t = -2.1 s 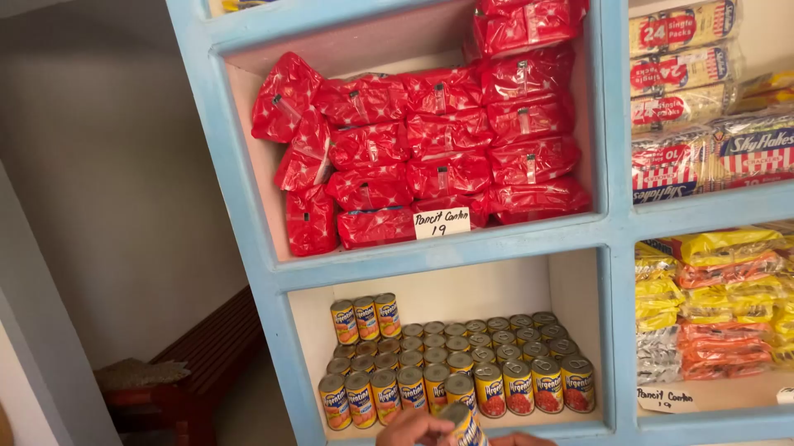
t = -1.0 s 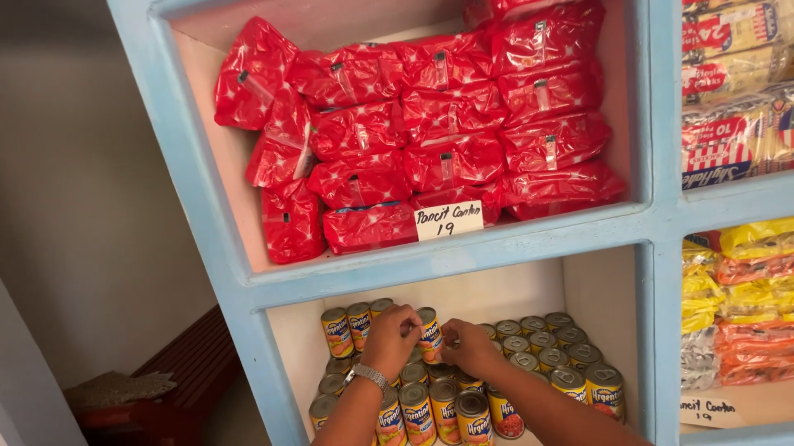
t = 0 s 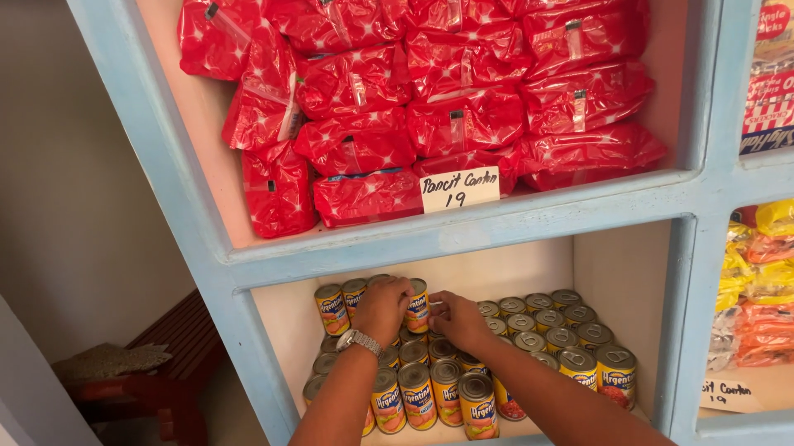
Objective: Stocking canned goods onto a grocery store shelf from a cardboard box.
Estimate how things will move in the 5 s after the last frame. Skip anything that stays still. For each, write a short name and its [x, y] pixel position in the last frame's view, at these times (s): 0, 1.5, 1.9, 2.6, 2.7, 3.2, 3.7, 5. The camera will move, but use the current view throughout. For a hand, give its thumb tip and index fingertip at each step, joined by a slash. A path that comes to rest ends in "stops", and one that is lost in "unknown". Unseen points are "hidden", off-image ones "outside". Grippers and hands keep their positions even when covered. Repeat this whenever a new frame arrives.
yellow Argentina meat loaf can: [417, 306] [405, 309] [399, 313] stops
left hand: [409, 299]/[406, 295] [392, 314]/[401, 298] outside outside outside outside outside outside
right hand: [431, 321]/[431, 299] [452, 327]/[441, 306] outside outside outside outside outside outside

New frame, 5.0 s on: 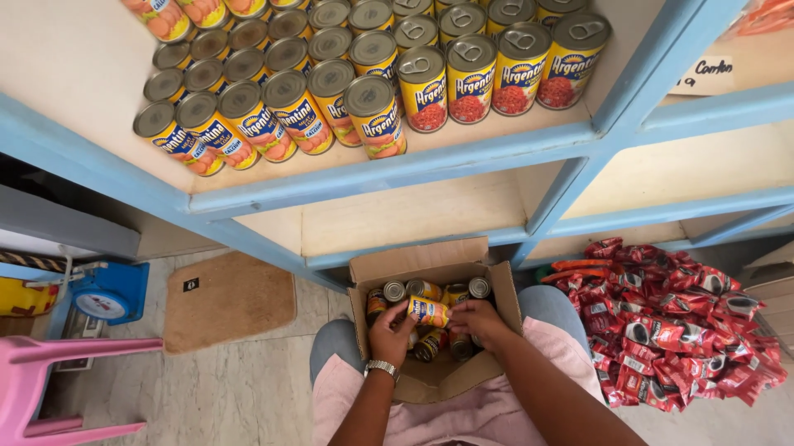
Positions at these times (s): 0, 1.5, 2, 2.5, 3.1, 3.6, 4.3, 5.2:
yellow Argentina meat loaf can: [428, 312] hidden hidden [462, 216] outside outside outside outside

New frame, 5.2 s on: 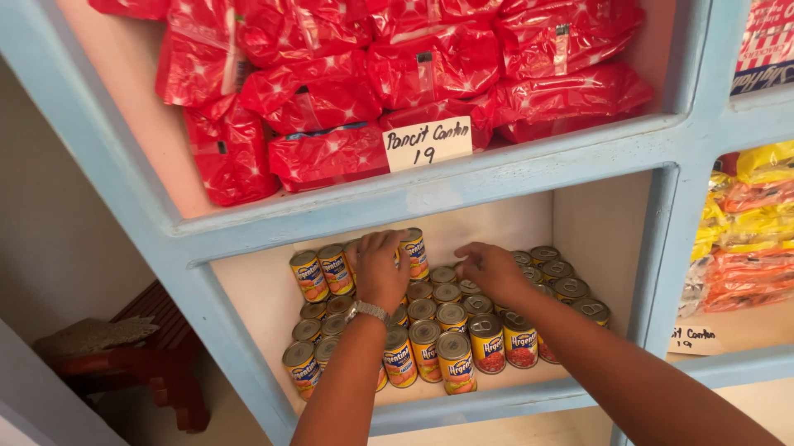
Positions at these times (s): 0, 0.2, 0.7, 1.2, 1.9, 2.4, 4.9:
yellow Argentina meat loaf can: [414, 254] [398, 265] stops
left hand: [405, 254]/[405, 235] [410, 282]/[416, 266] outside outside outside outside outside
right hand: [461, 274]/[459, 257] [487, 302]/[481, 286] outside outside outside outside unknown

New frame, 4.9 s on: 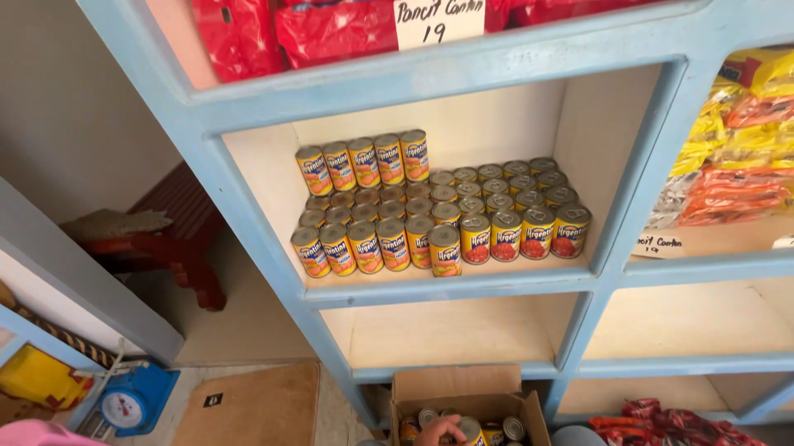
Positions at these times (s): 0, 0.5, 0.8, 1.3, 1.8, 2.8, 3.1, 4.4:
yellow Argentina meat loaf can: [469, 432] [482, 401] [492, 376] [499, 284] [479, 188] [453, 149] stops

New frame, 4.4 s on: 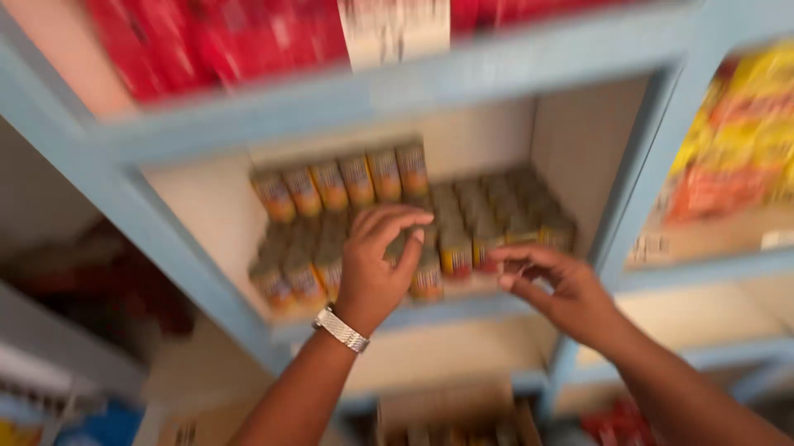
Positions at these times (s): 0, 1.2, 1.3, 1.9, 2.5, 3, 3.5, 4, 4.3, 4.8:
yellow and orange food can: hidden hidden hidden [405, 428] [418, 434] [432, 441] [428, 438] outside stops
left hand: [419, 234]/[422, 219] outside/[419, 405] outside/[420, 405] outside/[421, 420] [420, 440]/[410, 411] outside/[414, 420] outside/[429, 419] outside/[444, 431] outside/[444, 445] outside
right hand: [505, 287]/[491, 260] outside outside outside outside outside outside outside outside outside

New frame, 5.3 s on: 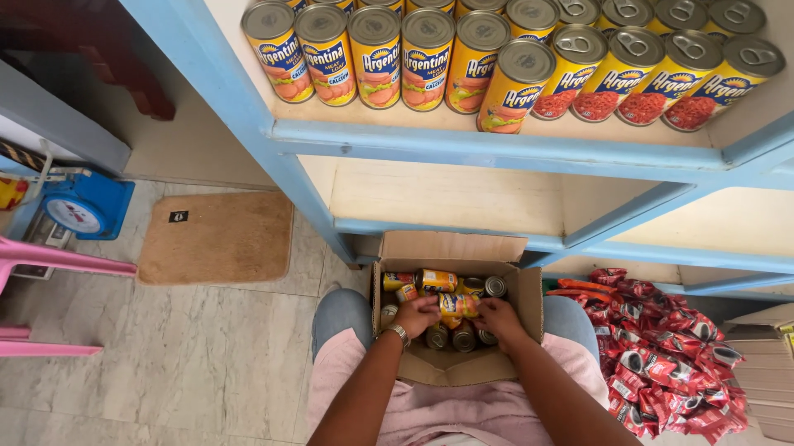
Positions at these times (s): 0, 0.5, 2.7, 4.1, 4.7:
yellow Argentina meat loaf can: [458, 306] [455, 303] [441, 250] outside hidden
left hand: [441, 316]/[438, 299] [437, 316]/[438, 293] [437, 262]/[444, 245] outside outside
right hand: [476, 303]/[474, 303] [480, 305]/[473, 304] [460, 268]/[452, 249] outside outside

